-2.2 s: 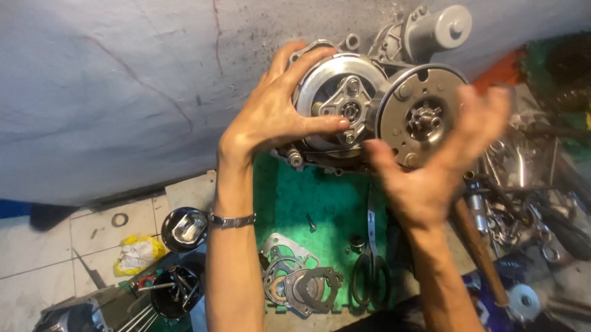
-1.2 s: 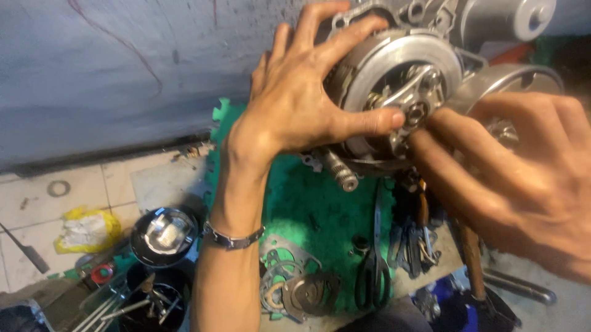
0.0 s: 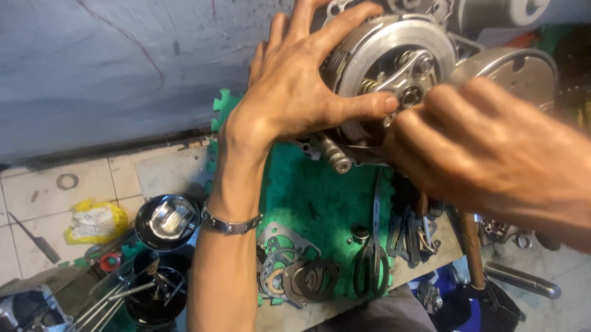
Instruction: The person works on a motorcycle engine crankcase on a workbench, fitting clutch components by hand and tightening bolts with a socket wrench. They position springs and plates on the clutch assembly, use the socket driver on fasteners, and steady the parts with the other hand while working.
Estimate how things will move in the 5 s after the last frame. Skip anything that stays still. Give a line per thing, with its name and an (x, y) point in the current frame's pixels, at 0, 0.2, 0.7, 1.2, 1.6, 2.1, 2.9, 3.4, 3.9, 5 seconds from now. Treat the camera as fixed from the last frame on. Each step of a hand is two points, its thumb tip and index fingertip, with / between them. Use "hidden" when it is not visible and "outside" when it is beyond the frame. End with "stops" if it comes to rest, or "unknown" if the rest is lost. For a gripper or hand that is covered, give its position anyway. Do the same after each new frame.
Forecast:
hex-head clutch bolt: (397, 125) (398, 124) (405, 140) (405, 140) (405, 140) (405, 140) (392, 138) hidden hidden hidden
left hand: (390, 119)/(374, 16) (390, 118)/(374, 15) (376, 118)/(366, 22) (376, 120)/(368, 28) (368, 149)/(429, 37) (378, 141)/(448, 60) (360, 115)/(364, 30) (375, 104)/(373, 42) (374, 106)/(373, 45) (373, 90)/(379, 11)
right hand: (442, 152)/(397, 137) (429, 144)/(411, 115) (365, 225)/(405, 138) (360, 199)/(383, 130) (452, 178)/(516, 149) (449, 96)/(462, 78) (396, 147)/(400, 129) (398, 149)/(385, 131) (394, 151)/(380, 130) (387, 145)/(397, 138)

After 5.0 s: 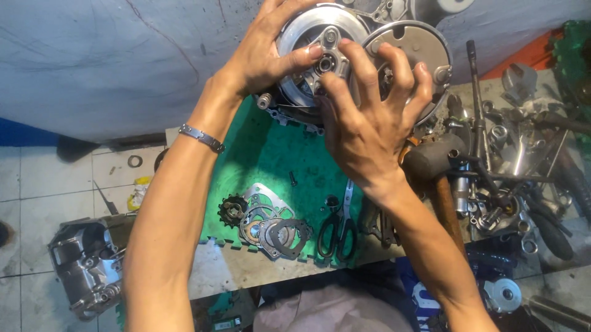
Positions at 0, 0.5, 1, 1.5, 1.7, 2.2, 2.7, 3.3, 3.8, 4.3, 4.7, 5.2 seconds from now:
three-way socket wrench: hidden hidden hidden hidden hidden hidden (572, 194) (416, 128) (353, 101) (326, 85) (331, 78) (340, 91)
left hand: (319, 58)/(323, 2) (319, 58)/(323, 5) (322, 62)/(325, 14) (315, 63)/(315, 26) (313, 51)/(312, 22) (329, 63)/(331, 16) (315, 61)/(313, 21) (319, 59)/(321, 17) (318, 54)/(315, 11) (318, 39)/(308, 14) (324, 57)/(308, 8) (308, 57)/outside
right hand: (324, 96)/(332, 89) (336, 102)/(321, 77) (320, 95)/(332, 79) (328, 111)/(320, 74) (320, 92)/(328, 77) (498, 190)/(526, 169) (569, 204)/(559, 198) (394, 120)/(375, 101) (389, 61)/(336, 80) (371, 74)/(323, 80) (320, 103)/(346, 107) (355, 95)/(311, 102)

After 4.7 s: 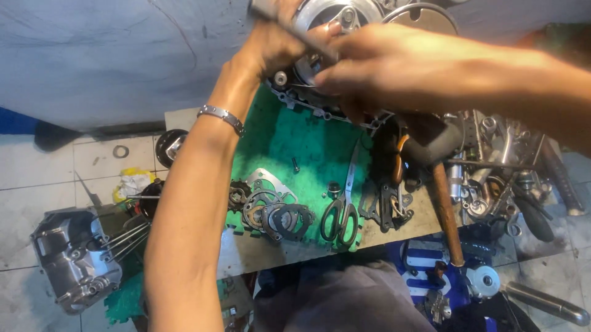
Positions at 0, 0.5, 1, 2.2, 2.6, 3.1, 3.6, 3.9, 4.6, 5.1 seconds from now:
three-way socket wrench: (346, 65) (362, 73) (357, 65) (357, 82) (360, 86) (349, 82) (533, 99) (507, 187) (428, 244) (521, 172)
right hand: (336, 88)/(358, 94) (379, 76)/(331, 85) (353, 79)/(336, 59) (323, 93)/(348, 74) (360, 93)/(338, 69) (342, 88)/(342, 72) (484, 100)/(494, 72) (480, 187)/(486, 173) (420, 239)/(397, 225) (477, 182)/(473, 172)

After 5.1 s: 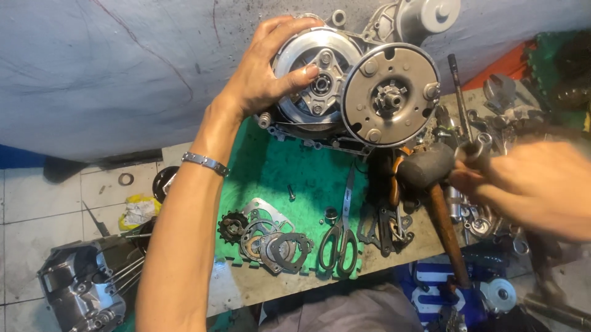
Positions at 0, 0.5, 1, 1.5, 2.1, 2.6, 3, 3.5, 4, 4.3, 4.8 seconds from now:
three-way socket wrench: (517, 189) (486, 53) (422, 51) (389, 51) (405, 36) (402, 61) (367, 65) (408, 63) (394, 65) (378, 62) (400, 119)
right hand: (474, 200)/(469, 190) (398, 78)/(414, 72) (417, 38)/(397, 30) (432, 38)/(369, 47) (377, 49)/(380, 35) (402, 45)/(374, 32) (359, 67)/(360, 62) (373, 60)/(389, 62) (395, 45)/(381, 36) (370, 58)/(376, 53) (415, 99)/(366, 86)

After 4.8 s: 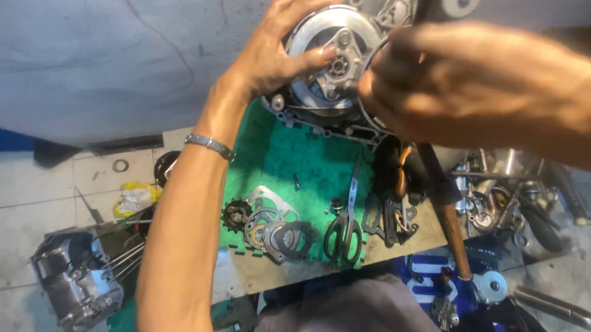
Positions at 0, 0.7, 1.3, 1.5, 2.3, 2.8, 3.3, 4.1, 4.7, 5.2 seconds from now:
three-way socket wrench: (416, 101) (367, 117) (390, 102) (350, 124) (385, 95) (346, 101) (372, 69) (366, 90) (363, 93) (381, 77)
hex-head clutch bolt: (331, 93) (332, 92) (333, 90) hidden hidden hidden (331, 80) hidden hidden (330, 88)
left hand: (329, 60)/(328, 4) (329, 58)/(325, 8) (331, 54)/(327, 3) (329, 58)/(327, 2) (330, 53)/outside (327, 50)/outside (325, 52)/outside (323, 56)/outside stops
right hand: (432, 80)/(381, 65) (384, 138)/(366, 96) (419, 95)/(381, 78) (398, 114)/(393, 89) (507, 84)/(474, 63) (406, 103)/(397, 87) (355, 85)/(364, 76) (392, 65)/(397, 65) (354, 103)/(357, 96) (427, 71)/(407, 63)

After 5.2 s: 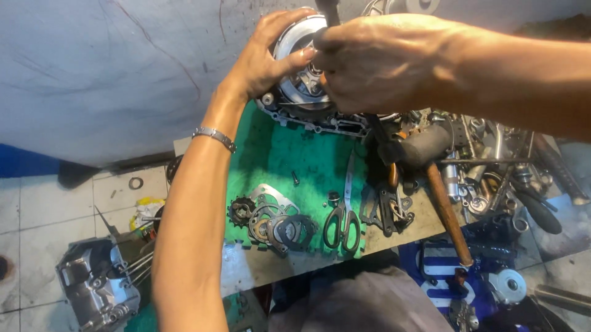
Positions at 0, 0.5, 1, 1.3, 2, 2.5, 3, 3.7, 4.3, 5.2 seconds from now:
three-way socket wrench: (354, 74) (337, 85) (348, 69) (332, 82) (334, 103) (356, 84) (334, 91) (375, 29) (338, 27) (364, 19)
left hand: (312, 61)/(310, 14) (311, 56)/(311, 11) (309, 58)/(308, 13) (305, 60)/(306, 13) (304, 76)/(310, 30) (308, 62)/(306, 18) (314, 62)/(313, 16) (311, 66)/(309, 22) (308, 62)/(307, 18) (309, 64)/(306, 18)
right hand: (392, 65)/(373, 60) (356, 98)/(354, 84) (381, 79)/(398, 53) (359, 76)/(363, 71) (323, 109)/(328, 101) (328, 89)/(348, 99) (339, 102)/(347, 102) (412, 16)/(368, 15) (341, 44)/(367, 43) (376, 25)/(383, 3)

